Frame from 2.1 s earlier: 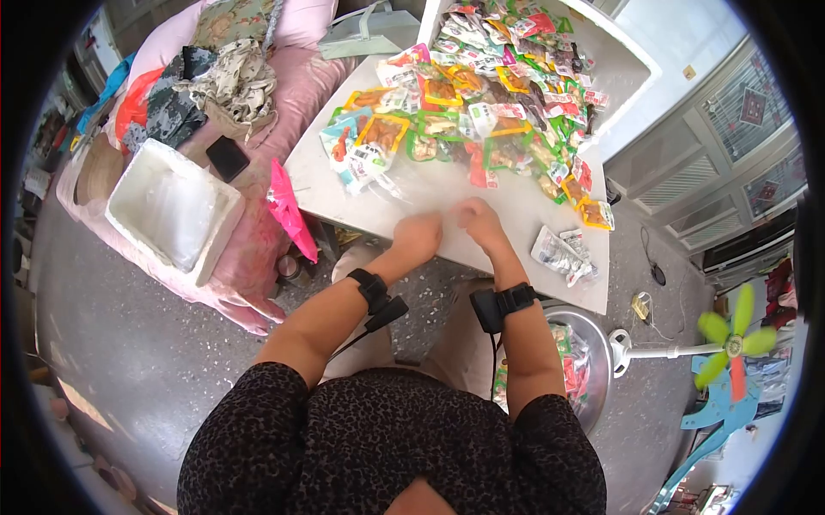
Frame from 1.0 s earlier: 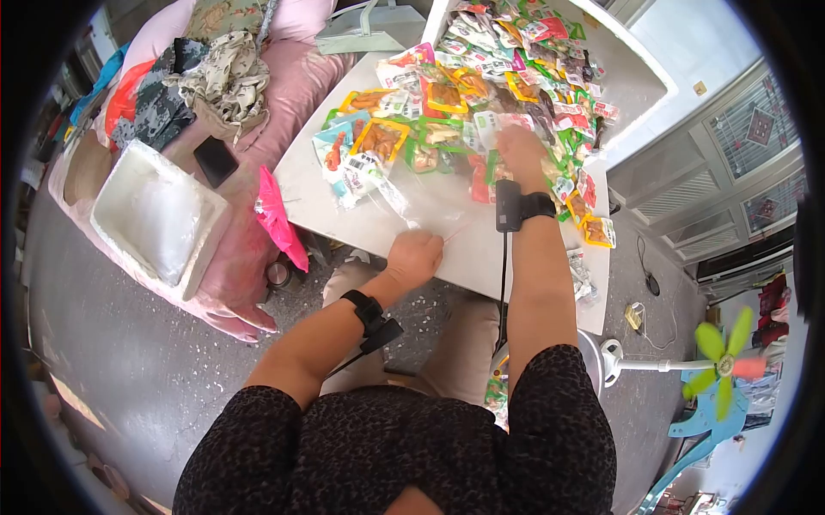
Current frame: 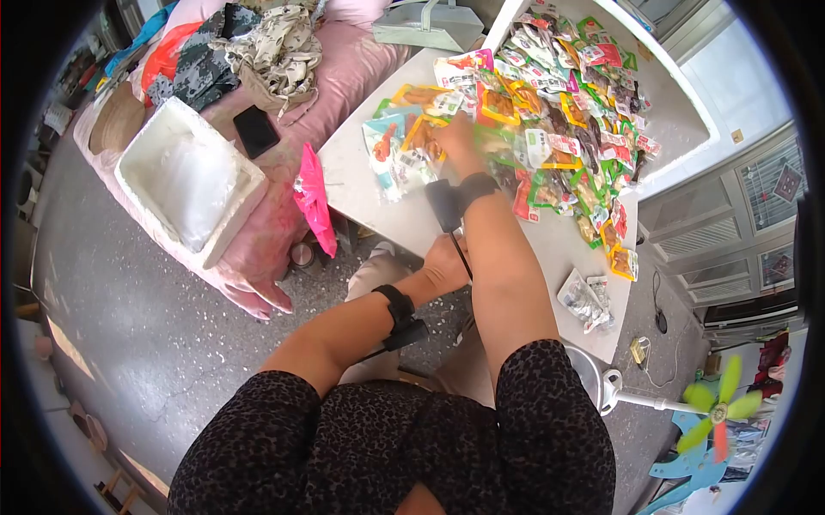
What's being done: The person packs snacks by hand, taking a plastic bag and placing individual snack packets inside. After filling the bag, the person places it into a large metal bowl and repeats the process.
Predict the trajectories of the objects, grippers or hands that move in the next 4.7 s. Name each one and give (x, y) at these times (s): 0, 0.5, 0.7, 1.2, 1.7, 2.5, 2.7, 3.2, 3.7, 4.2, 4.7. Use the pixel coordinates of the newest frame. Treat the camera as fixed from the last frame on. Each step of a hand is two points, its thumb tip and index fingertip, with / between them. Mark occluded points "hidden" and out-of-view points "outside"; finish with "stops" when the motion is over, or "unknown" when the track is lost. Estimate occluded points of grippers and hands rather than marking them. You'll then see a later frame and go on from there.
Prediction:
clear zip bag: (423, 212) (437, 209) (447, 208) (454, 213) (460, 212) (463, 219) (460, 216) (455, 211) (460, 217) (452, 227) (456, 232)
yellow snack packet: (423, 142) (427, 144) (460, 134) (530, 207) (537, 245) (511, 258) (506, 257) (502, 260) (512, 276) (510, 289) (510, 292)
left hand: (477, 260)/(480, 247) (474, 259)/(473, 256) (475, 259)/(473, 256) (475, 256)/(470, 254) (477, 250)/(470, 248) (478, 250)/(472, 249) (474, 250)/(471, 247) (474, 253)/(471, 251) (476, 253)/(472, 252) (480, 264)/(474, 260) (482, 266)/(476, 263)
right hand: (427, 126)/(455, 118) (452, 125)/(453, 122) (491, 136)/(491, 126) (563, 213)/(564, 205) (568, 231)/(567, 228) (540, 267)/(553, 257) (531, 258)/(546, 250) (508, 269)/(520, 253) (534, 274)/(534, 264) (531, 288)/(533, 275) (532, 291)/(532, 279)

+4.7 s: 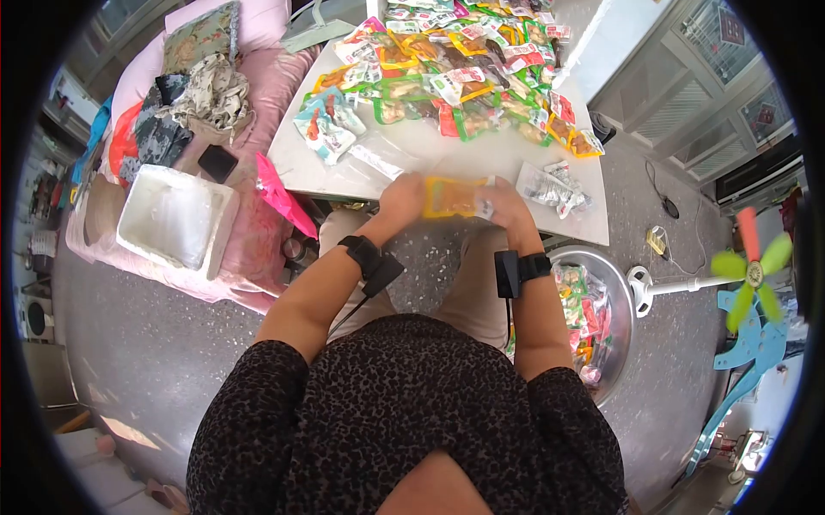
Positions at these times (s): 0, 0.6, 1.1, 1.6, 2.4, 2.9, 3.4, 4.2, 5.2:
clear zip bag: (387, 165) (368, 178) (365, 205) (393, 176) (394, 159) stops
yellow snack packet: (458, 198) (443, 189) (435, 202) (410, 177) (397, 156) stops
yellow snack packet: (561, 131) (561, 131) (561, 131) (561, 131) (561, 131) (561, 131) (562, 129) (570, 136) (454, 192)
left hand: (421, 185)/(416, 185) (431, 182)/(428, 180) (435, 197)/(433, 192) (439, 200)/(445, 190) (426, 197)/(426, 192) (419, 191)/(420, 186) (418, 190)/(420, 185) (418, 190)/(418, 187) (440, 183)/(452, 175)
right hand: (476, 189)/(474, 180) (462, 180)/(461, 173) (443, 200)/(434, 189) (449, 185)/(439, 175) (424, 174)/(418, 171) (573, 141)/(572, 140) (563, 138)/(561, 139) (571, 141)/(576, 144) (508, 198)/(508, 196)

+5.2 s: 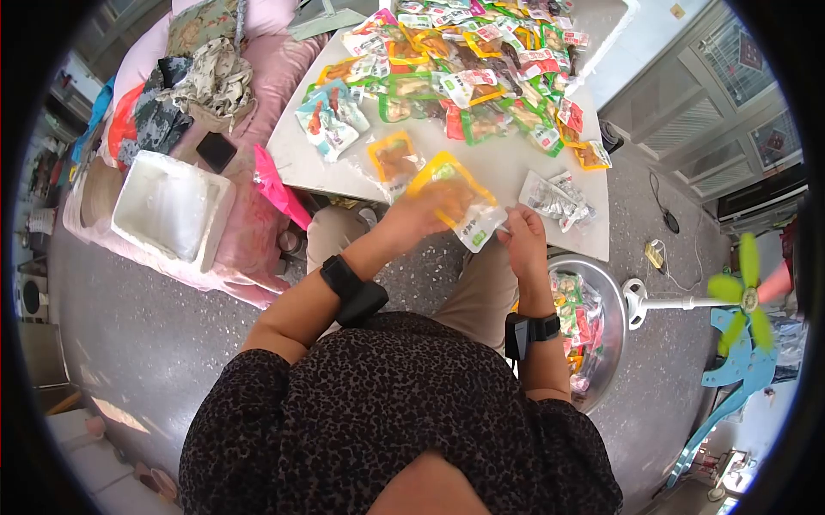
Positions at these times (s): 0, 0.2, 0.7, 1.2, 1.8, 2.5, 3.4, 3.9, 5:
clear zip bag: (397, 165) (397, 165) (398, 168) (400, 169) (404, 174) (406, 179) (420, 166) (421, 164) (402, 179)
yellow snack packet: (396, 160) (396, 160) (395, 162) (396, 161) (396, 162) (411, 160) (413, 148) (411, 144) (403, 153)
yellow snack packet: (456, 201) (468, 215) (474, 227) (464, 217) (432, 198) (406, 184) (415, 169) (415, 165) (393, 180)
yellow snack packet: (592, 156) (592, 156) (592, 156) (592, 156) (592, 156) (592, 156) (592, 156) (589, 155) (492, 250)
left hand: (444, 193)/(456, 185) (457, 203)/(469, 198) (415, 221)/(409, 205) (419, 214)/(415, 207) (435, 207)/(448, 192) (442, 220)/(445, 214) (441, 208)/(444, 204) (442, 207)/(444, 201) (465, 260)/(469, 248)
right hand: (512, 211)/(512, 208) (494, 228)/(488, 217) (492, 234)/(489, 222) (480, 223)/(475, 211) (451, 204)/(444, 190) (430, 191)/(425, 189) (610, 163)/(621, 166) (601, 166)/(607, 167) (543, 237)/(541, 222)

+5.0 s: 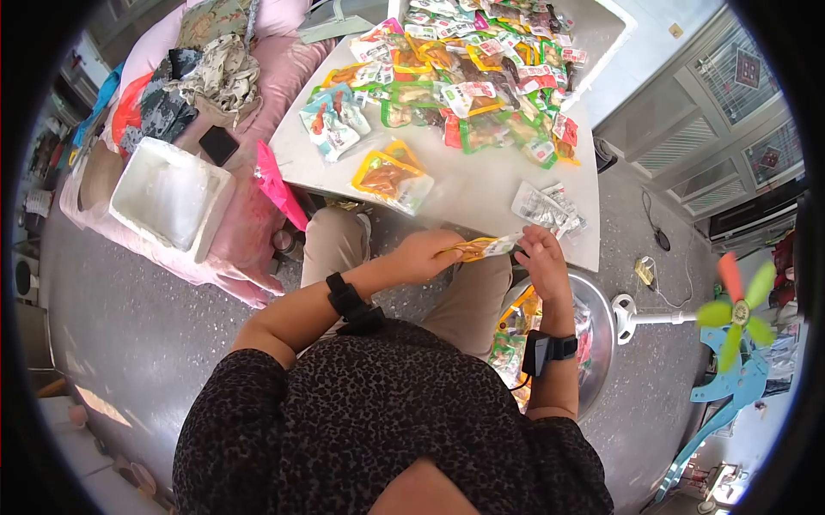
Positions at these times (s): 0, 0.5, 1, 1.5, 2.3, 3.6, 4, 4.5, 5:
clear zip bag: (400, 180) (400, 180) (404, 181) (405, 178) (404, 180) (410, 207) (427, 212) (453, 255) (445, 281)
yellow snack packet: (402, 154) (402, 154) (404, 155) (405, 153) (411, 163) (405, 219) (420, 226) (443, 262) hidden
yellow snack packet: (392, 180) (392, 180) (395, 181) (394, 180) (387, 181) (398, 221) (417, 227) (441, 262) hidden
yellow snack packet: (485, 247) (496, 251) (487, 228) (474, 211) (418, 186) (415, 218) (429, 234) (464, 271) hidden
left hand: (457, 260)/(462, 249) (447, 228)/(441, 210) (442, 226)/(442, 213) (436, 214)/(441, 201) (438, 224)/(438, 219) (395, 151)/(408, 159) (387, 169)/(400, 176) (401, 211)/(412, 213) (438, 248)/(443, 250)
right hand: (535, 241)/(533, 228) (520, 255)/(516, 242) (506, 230)/(502, 219) (493, 216)/(486, 207) (449, 206)/(445, 203) (480, 189)/(494, 157) (481, 221)/(483, 219) (502, 263)/(498, 263) (480, 302)/(481, 291)

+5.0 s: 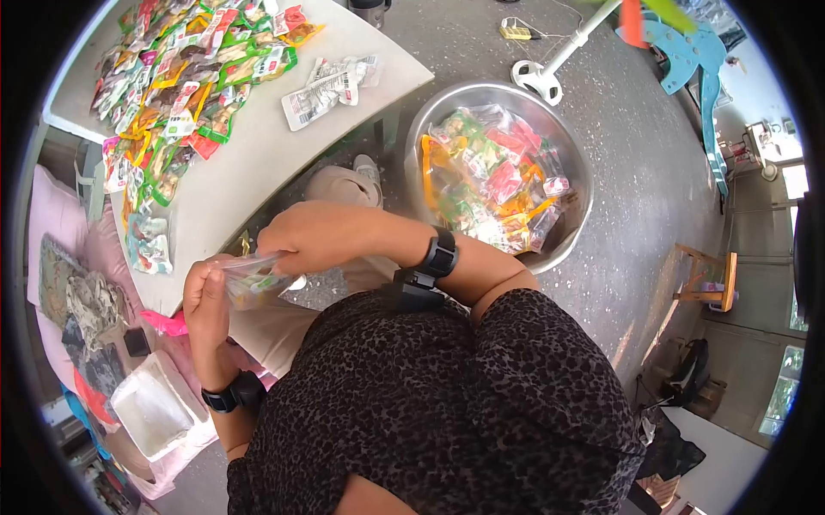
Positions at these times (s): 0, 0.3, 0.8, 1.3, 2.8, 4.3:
clear zip bag: (255, 278) (316, 227) (535, 194) (550, 226) hidden hidden
clear zip bag: hidden hidden hidden hidden (160, 423) (130, 409)
left hand: (214, 273)/(224, 264) (238, 244)/(249, 236) (281, 247)/(286, 248) (281, 270)/(284, 271) (159, 438)/(155, 449) (113, 433)/(114, 430)
right hand: (282, 266)/(278, 253) (354, 219)/(353, 214) (550, 192)/(550, 190) (559, 242)/(559, 241) (305, 218)/(297, 214) (305, 218)/(298, 214)

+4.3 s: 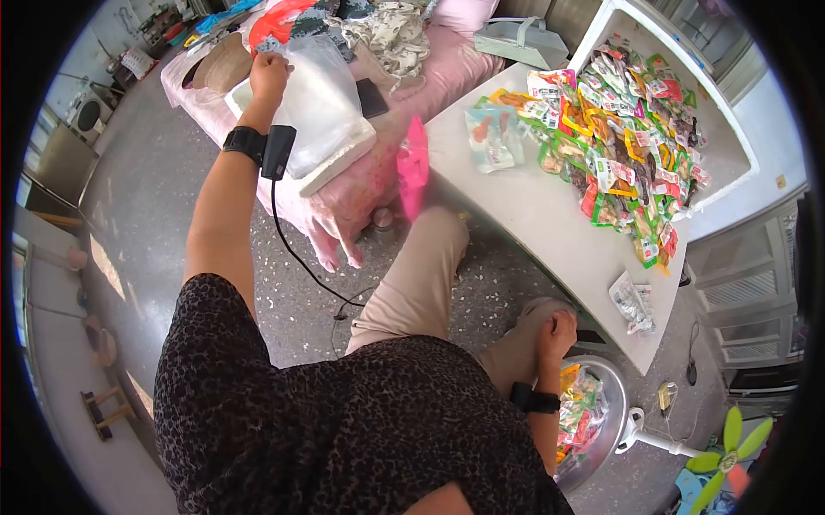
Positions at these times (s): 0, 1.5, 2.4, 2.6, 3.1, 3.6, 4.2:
clear zip bag: (316, 93) (456, 228) (482, 285) (487, 261) (519, 252) (527, 247) (526, 252)
left hand: (280, 56)/(283, 58) (479, 261)/(489, 253) (441, 266)/(435, 257) (451, 252)/(444, 252) (540, 287)/(532, 281) (549, 280)/(537, 269) (554, 276)/(545, 260)
right hand: (552, 321)/(556, 315) (550, 301)/(549, 292) (519, 293)/(513, 291) (534, 288)/(538, 282) (547, 274)/(539, 270) (559, 267)/(551, 265) (565, 262)/(557, 262)

